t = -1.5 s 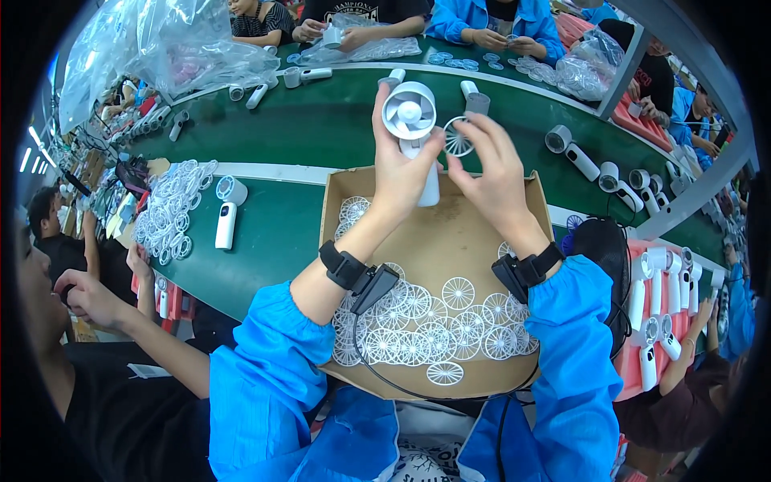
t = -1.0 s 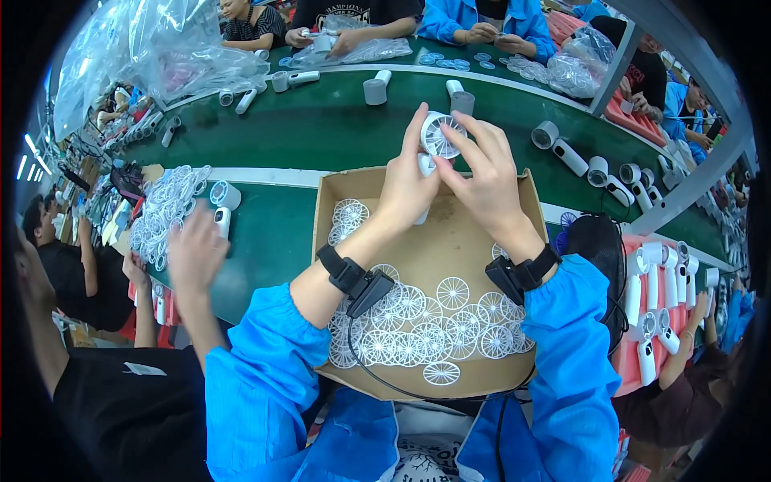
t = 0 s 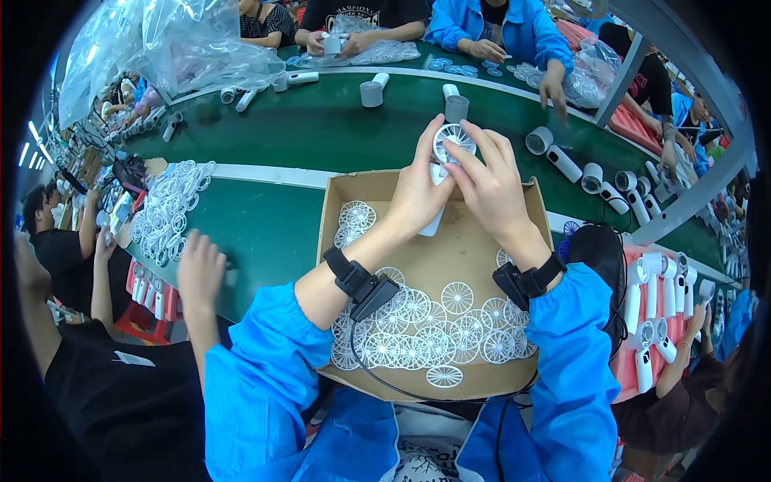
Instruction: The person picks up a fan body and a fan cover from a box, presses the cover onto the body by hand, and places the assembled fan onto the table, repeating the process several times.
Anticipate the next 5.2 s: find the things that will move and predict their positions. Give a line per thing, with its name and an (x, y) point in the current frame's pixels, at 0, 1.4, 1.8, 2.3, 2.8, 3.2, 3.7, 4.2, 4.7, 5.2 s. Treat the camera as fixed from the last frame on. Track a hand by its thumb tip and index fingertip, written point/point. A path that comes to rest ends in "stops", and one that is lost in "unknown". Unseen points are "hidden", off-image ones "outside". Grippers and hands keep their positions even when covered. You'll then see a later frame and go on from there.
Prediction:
white handheld fan body: (440, 172) (453, 187) (369, 97) stops
white handheld fan body: (552, 152) (552, 152) (606, 185) (546, 140) (405, 161) (433, 154) (482, 162) (488, 160) (474, 157) (457, 160)
round white spoked fan cover: (454, 143) (467, 152) (353, 93) stops
round white spoked fan cover: hidden hidden hidden hidden hidden (440, 222) (487, 156) (494, 155) (489, 160) (484, 164)
left hand: (454, 173)/(439, 121) (466, 168)/(454, 140) (482, 183)/(483, 178) (502, 167)/(502, 164) (455, 148)/(421, 120) (447, 149)/(410, 110) (480, 162)/(437, 97) (482, 158)/(437, 90) (480, 157)/(437, 90) (472, 154)/(432, 104)
right hand: (455, 168)/(452, 144) (474, 145)/(467, 136) (621, 192)/(622, 173) (549, 152)/(548, 137) (405, 312)/(405, 291) (446, 231)/(443, 228) (490, 157)/(487, 145) (498, 158)/(495, 145) (498, 158)/(476, 152) (501, 157)/(476, 150)

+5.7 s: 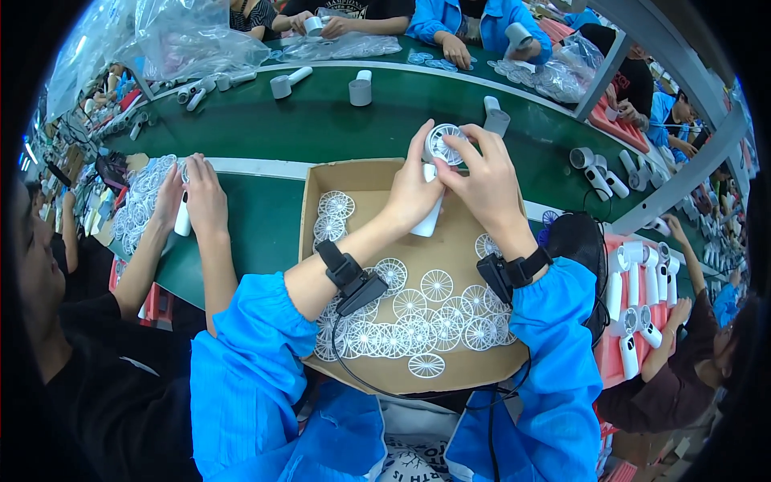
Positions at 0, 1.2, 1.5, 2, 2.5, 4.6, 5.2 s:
white handheld fan body: (432, 176) (447, 166) (427, 170) (404, 146) (405, 149) (433, 176) (343, 107)
white handheld fan body: (590, 171) (590, 171) (590, 171) (590, 171) (590, 171) (590, 171) (561, 156)
round white spoked fan cover: (447, 145) (465, 141) (442, 144) (445, 146) (444, 143) (454, 150) (325, 105)
left hand: (450, 172)/(432, 126) (451, 154)/(445, 114) (438, 150)/(438, 126) (435, 142)/(389, 92) (438, 146)/(378, 92) (451, 157)/(439, 115) (424, 173)/(427, 157)
right hand: (446, 162)/(451, 138) (457, 146)/(458, 118) (444, 150)/(447, 126) (451, 151)/(450, 140) (443, 164)/(456, 130) (470, 142)/(458, 126) (581, 168)/(583, 165)

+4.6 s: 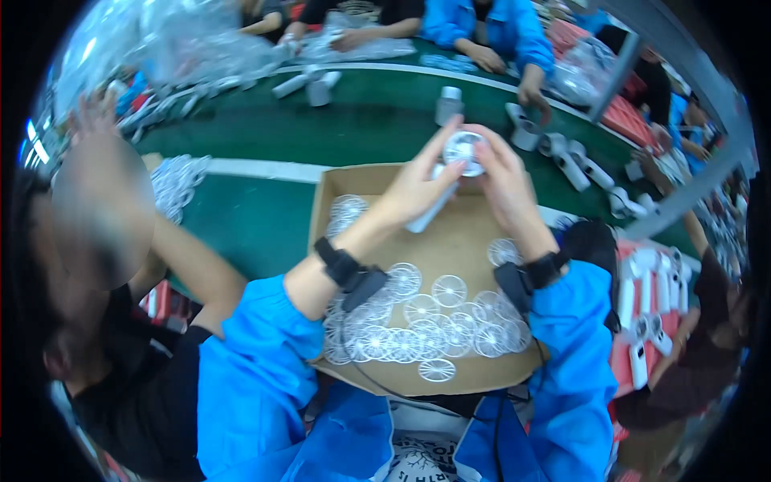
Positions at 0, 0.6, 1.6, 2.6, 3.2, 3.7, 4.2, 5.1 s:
white handheld fan body: (445, 178) (199, 187) stops
white handheld fan body: (564, 160) (571, 158) (430, 154) (457, 164) (446, 153) (442, 176) (459, 182) (455, 187)
round white spoked fan cover: (465, 153) (335, 107) (335, 107) hidden hidden hidden hidden hidden
round white spoked fan cover: hidden hidden hidden (486, 161) (482, 162) (471, 155) (478, 156) (481, 158)
left hand: (462, 162)/(450, 118) (435, 176)/(438, 160) (457, 159)/(450, 146) (473, 164)/(425, 91) (473, 157)/(417, 83) (465, 168)/(438, 112) (473, 180)/(459, 123) (488, 174)/(474, 123)
right hand: (481, 147)/(469, 129) (592, 171)/(594, 167) (426, 304)/(410, 284) (486, 157)/(485, 142) (492, 161)/(479, 144) (467, 174)/(474, 146) (469, 175)/(478, 150) (503, 156)/(496, 134)

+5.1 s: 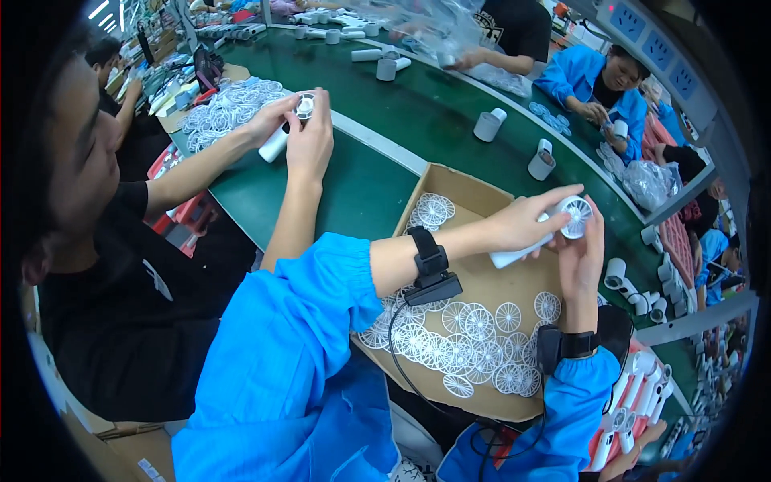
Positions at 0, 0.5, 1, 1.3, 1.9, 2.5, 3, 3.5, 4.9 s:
white handheld fan body: (545, 231) (479, 154) (480, 140) stops
white handheld fan body: (624, 284) (624, 284) (614, 272) (607, 284) (505, 181) (501, 177) (497, 175) (545, 198) (540, 224)
round white spoked fan cover: (573, 217) (461, 138) (468, 139) stops
round white spoked fan cover: hidden hidden hidden hidden hidden hidden (427, 306) (563, 209) (563, 200)
left hand: (570, 232)/(573, 183) (521, 161)/(498, 129) (522, 202)/(524, 195) (543, 216)/(548, 204) (531, 179)/(526, 177) (515, 162)/(501, 151) (509, 161)/(497, 150) (557, 212)/(545, 138) (547, 220)/(550, 168)
right hand: (585, 223)/(585, 201) (614, 245)/(616, 222) (611, 293)/(621, 269) (607, 290)/(613, 275) (453, 299)/(453, 280) (440, 311)/(434, 295) (437, 312)/(430, 303) (561, 211)/(562, 198) (548, 216)/(563, 197)

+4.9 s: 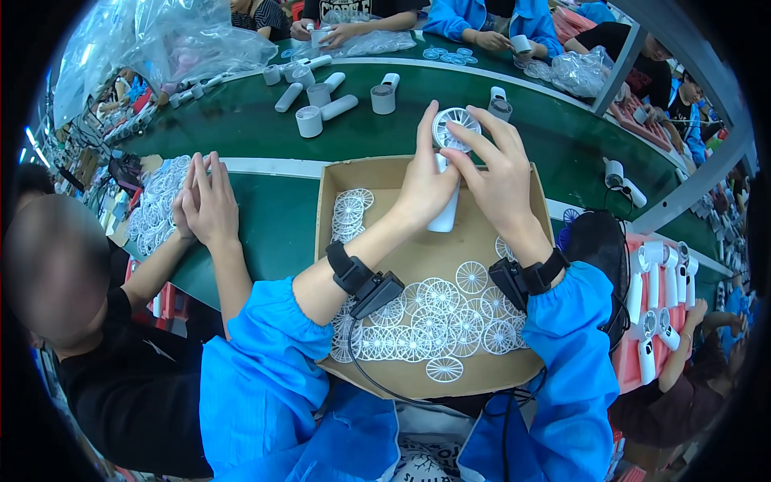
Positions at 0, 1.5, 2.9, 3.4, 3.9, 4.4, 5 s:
white handheld fan body: (448, 166) (439, 173) (442, 121) stops
white handheld fan body: (623, 182) (623, 182) (603, 176) (428, 129) (418, 157) (397, 151) (439, 153)
round white spoked fan cover: hidden hidden hidden hidden hidden (404, 304) (480, 136)
left hand: (458, 158)/(434, 105) (469, 151)/(450, 109) (442, 157)/(452, 152) (458, 139)/(463, 138) (447, 137)/(423, 114) (424, 126)/(391, 105) (466, 149)/(421, 94)
right hand: (452, 154)/(455, 127) (476, 132)/(466, 120) (604, 189)/(602, 175) (478, 161)/(472, 138) (397, 308)/(377, 281) (414, 303)/(399, 285) (480, 147)/(478, 135)

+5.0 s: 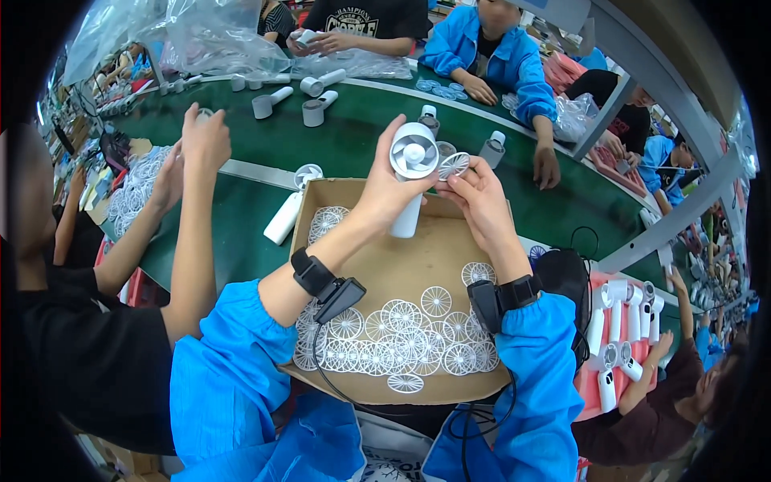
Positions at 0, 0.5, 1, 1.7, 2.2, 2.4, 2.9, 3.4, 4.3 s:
white handheld fan body: (410, 177) (405, 168) (407, 191) (415, 204) (408, 211) (413, 204) (402, 207) (402, 207) (510, 188)
round white spoked fan cover: (453, 166) (442, 169) (445, 172) (427, 175) (411, 186) (418, 179) (415, 188) (414, 186) (518, 200)
left hand: (437, 177)/(402, 120) (430, 167)/(391, 112) (423, 182)/(402, 141) (427, 198)/(421, 149) (426, 198)/(426, 161) (418, 180)/(419, 158) (431, 204)/(428, 158) (431, 207)/(429, 160) (318, 145)/(317, 120)
right hand: (452, 177)/(452, 165) (441, 183)/(442, 161) (436, 193)/(446, 163) (431, 197)/(435, 172) (424, 194)/(435, 151) (420, 198)/(422, 160) (434, 180)/(421, 165) (437, 179)/(429, 159) (420, 186)/(422, 173)

